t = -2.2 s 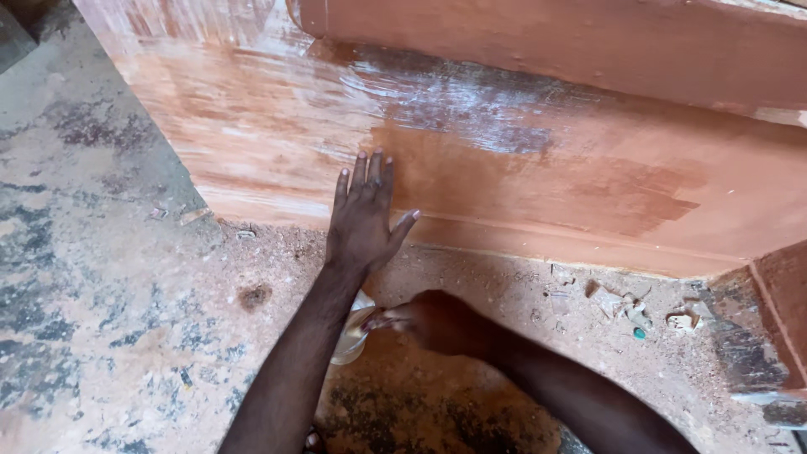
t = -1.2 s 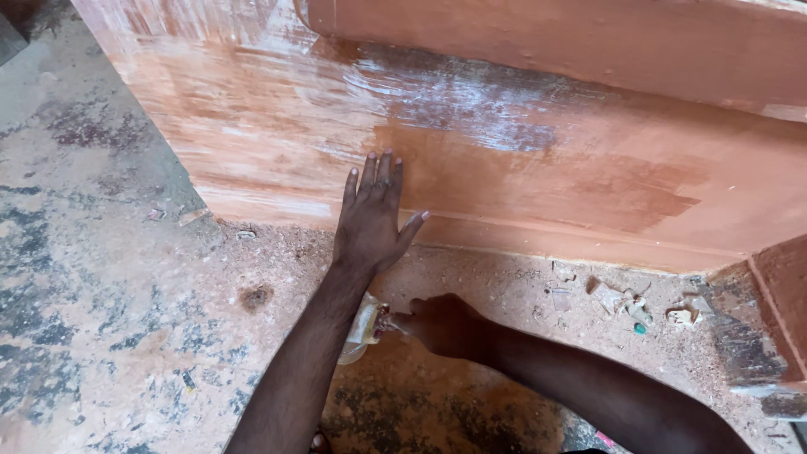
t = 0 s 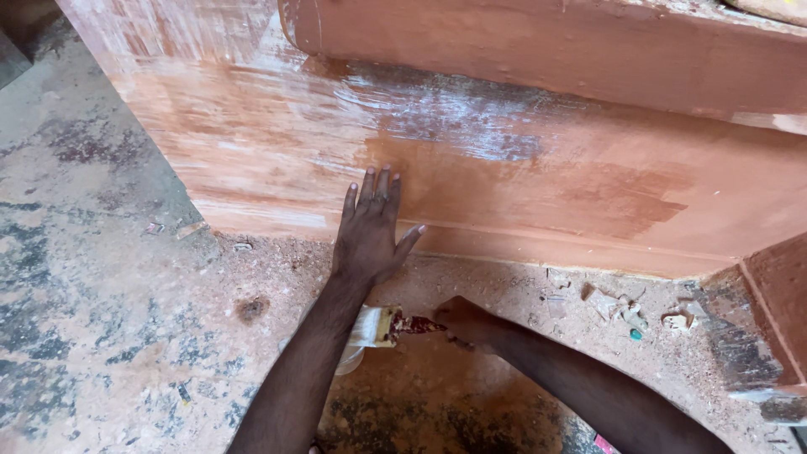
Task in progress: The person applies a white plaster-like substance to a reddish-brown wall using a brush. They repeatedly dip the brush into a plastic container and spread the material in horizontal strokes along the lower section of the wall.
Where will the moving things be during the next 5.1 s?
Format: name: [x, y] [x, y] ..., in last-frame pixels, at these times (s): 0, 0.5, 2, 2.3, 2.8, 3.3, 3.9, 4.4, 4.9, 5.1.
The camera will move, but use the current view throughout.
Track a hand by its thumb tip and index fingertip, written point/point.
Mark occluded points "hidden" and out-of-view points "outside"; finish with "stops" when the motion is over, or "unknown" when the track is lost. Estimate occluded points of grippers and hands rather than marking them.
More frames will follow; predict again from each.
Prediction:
paintbrush with dark red handle: [397, 325] [454, 297] [496, 89] [716, 127] [667, 109] [499, 96] [791, 165] [511, 70] [622, 131] [777, 170]
left hand: [422, 227]/[392, 173] [418, 232]/[386, 171] [430, 154]/[397, 46] [475, 150]/[454, 41] [482, 151]/[460, 34] [391, 154]/[351, 38] [430, 180]/[409, 73] [416, 184]/[386, 87] [410, 190]/[381, 93] [411, 189]/[381, 92]
right hand: [433, 316]/[438, 332] [495, 303]/[486, 310] [511, 164]/[503, 133] [748, 198]/[735, 172] [648, 185]/[629, 172] [529, 153]/[514, 150] [774, 232]/[748, 224] [482, 157]/[488, 128] [659, 192]/[633, 194] [779, 239]/[774, 214]

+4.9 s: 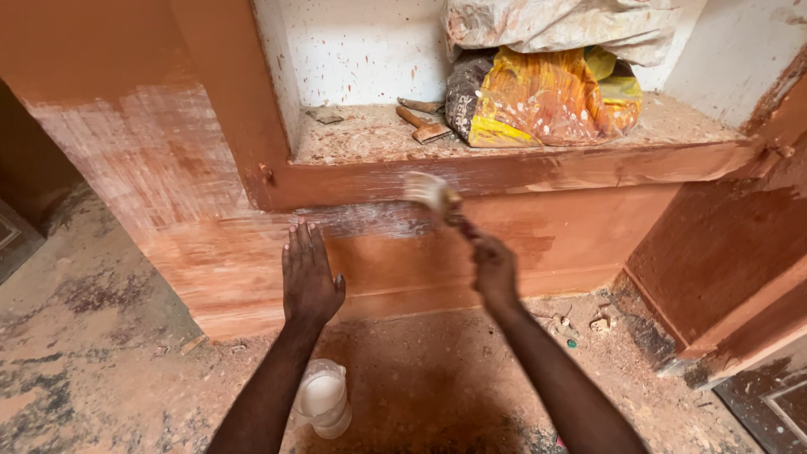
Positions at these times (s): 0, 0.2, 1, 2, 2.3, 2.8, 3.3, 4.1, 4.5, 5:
paintbrush with dark red handle: [453, 213] [532, 217] [343, 239] [393, 211] [349, 220] [528, 207] [363, 231] [322, 392] [310, 400] [331, 392]
left hand: [340, 273]/[310, 225] [340, 273]/[310, 224] [327, 290]/[293, 244] [355, 268]/[330, 217] [336, 276]/[305, 227] [345, 271]/[315, 222] [341, 282]/[311, 233] [305, 332]/[278, 289] [306, 335]/[279, 294] [302, 385]/[285, 342]
right hand: [480, 241]/[473, 245] [544, 253]/[544, 239] [364, 274]/[360, 255] [395, 257]/[396, 240] [373, 258]/[369, 244] [541, 248]/[541, 234] [380, 269]/[380, 249] [324, 404]/[320, 395] [305, 405]/[301, 397] [347, 398]/[334, 388]

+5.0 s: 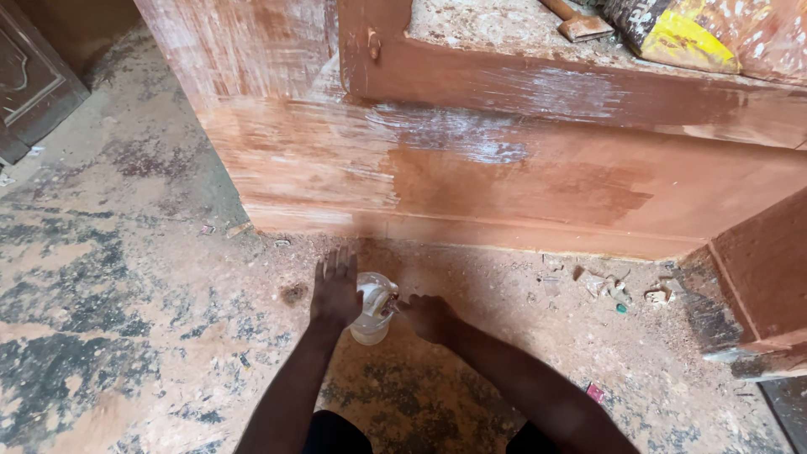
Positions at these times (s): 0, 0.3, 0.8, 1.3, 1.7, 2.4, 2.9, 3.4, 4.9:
paintbrush with dark red handle: [390, 304] [407, 306] [404, 299] [413, 307] [430, 318] [484, 169] [399, 113] [378, 112] [390, 114]
left hand: [364, 292]/[351, 246] [358, 304]/[345, 261] [360, 299]/[347, 257] [360, 296]/[345, 253] [365, 293]/[350, 250] [382, 217]/[365, 160] [344, 132]/[335, 57] [350, 139]/[327, 67] [329, 154]/[319, 83]
right hand: [406, 314]/[393, 301] [432, 317]/[415, 305] [433, 302]/[426, 296] [435, 301]/[438, 317] [463, 318]/[463, 330] [487, 234]/[494, 207] [380, 160]/[389, 134] [394, 146]/[397, 116] [414, 152]/[417, 124]

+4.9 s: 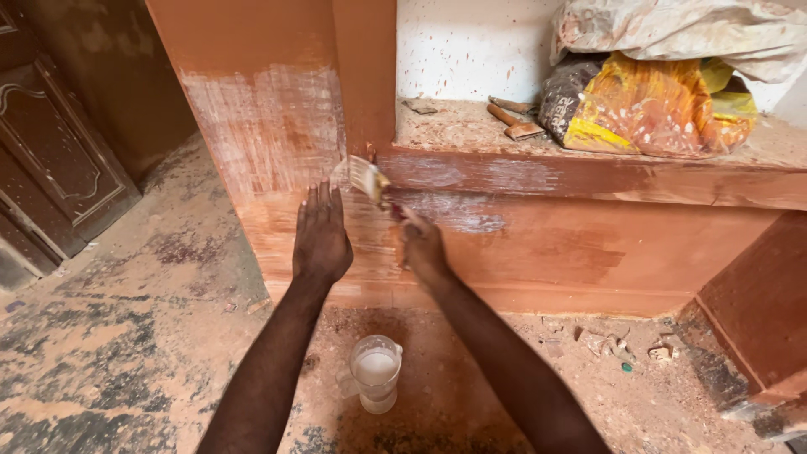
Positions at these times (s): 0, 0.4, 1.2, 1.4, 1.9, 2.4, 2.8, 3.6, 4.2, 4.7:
paintbrush with dark red handle: [385, 198] [513, 207] [355, 203] [396, 200] [568, 225] [429, 199] [459, 207] [483, 210] [407, 357] [381, 362]
left hand: [339, 228]/[332, 180] [353, 231]/[350, 184] [352, 230]/[338, 180] [351, 233]/[345, 185] [367, 240]/[363, 194] [368, 242]/[365, 194] [384, 238]/[382, 191] [413, 250]/[415, 205] [368, 337]/[360, 299] [359, 362]/[352, 326]
right hand: [404, 225]/[406, 204] [524, 246]/[522, 227] [372, 229]/[372, 205] [418, 230]/[414, 213] [563, 268]/[570, 249] [424, 236]/[429, 214] [476, 234]/[468, 222] [491, 245]/[482, 250] [430, 368]/[419, 354] [385, 375]/[381, 366]

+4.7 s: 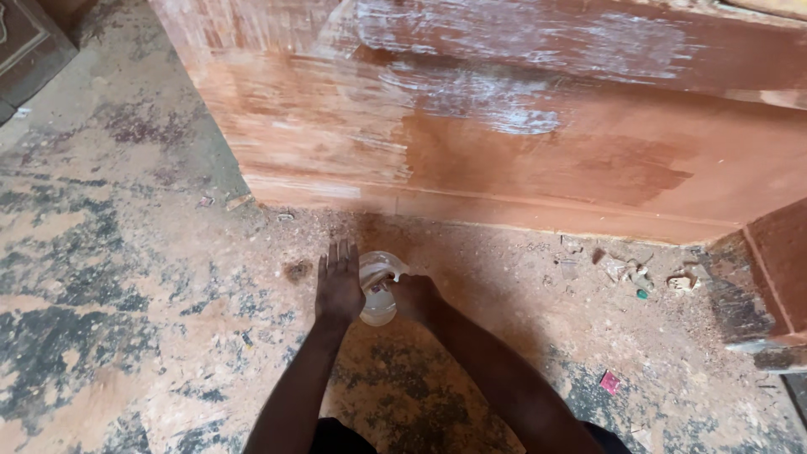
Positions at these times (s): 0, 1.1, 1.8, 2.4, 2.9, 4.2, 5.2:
paintbrush with dark red handle: [385, 279] [411, 289] [423, 286] [430, 290] [467, 267] [575, 133] [544, 140]
left hand: [360, 279]/[352, 237] [354, 296]/[346, 261] [354, 294]/[348, 257] [352, 294]/[344, 258] [370, 284]/[366, 244] [500, 215]/[509, 161] [499, 201]/[512, 151]
right hand: [390, 294]/[384, 282] [449, 306]/[423, 290] [463, 296]/[443, 284] [461, 286]/[464, 304] [511, 289]/[499, 282] [594, 151]/[584, 138] [530, 175]/[525, 176]

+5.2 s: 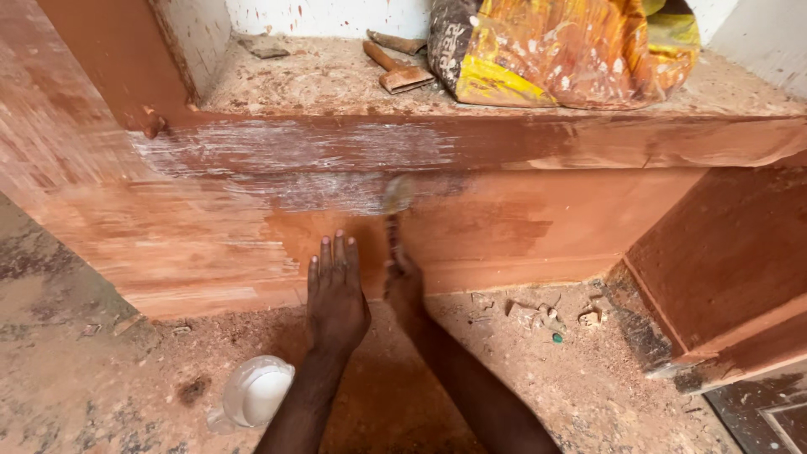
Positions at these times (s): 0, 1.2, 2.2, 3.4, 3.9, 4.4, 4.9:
paintbrush with dark red handle: [393, 218] [387, 235] [510, 235] [332, 324] [260, 385] [248, 392] [243, 390]
left hand: [349, 288]/[345, 239] [333, 304]/[331, 255] [336, 308]/[336, 259] [347, 371]/[351, 338] [265, 374]/[264, 370] [257, 384]/[256, 387] [252, 383]/[250, 378]
right hand: [386, 254]/[385, 255] [393, 268]/[384, 254] [515, 266]/[519, 253] [351, 381]/[360, 342] [331, 418]/[333, 383] outside/[337, 412] [253, 409]/[277, 348]

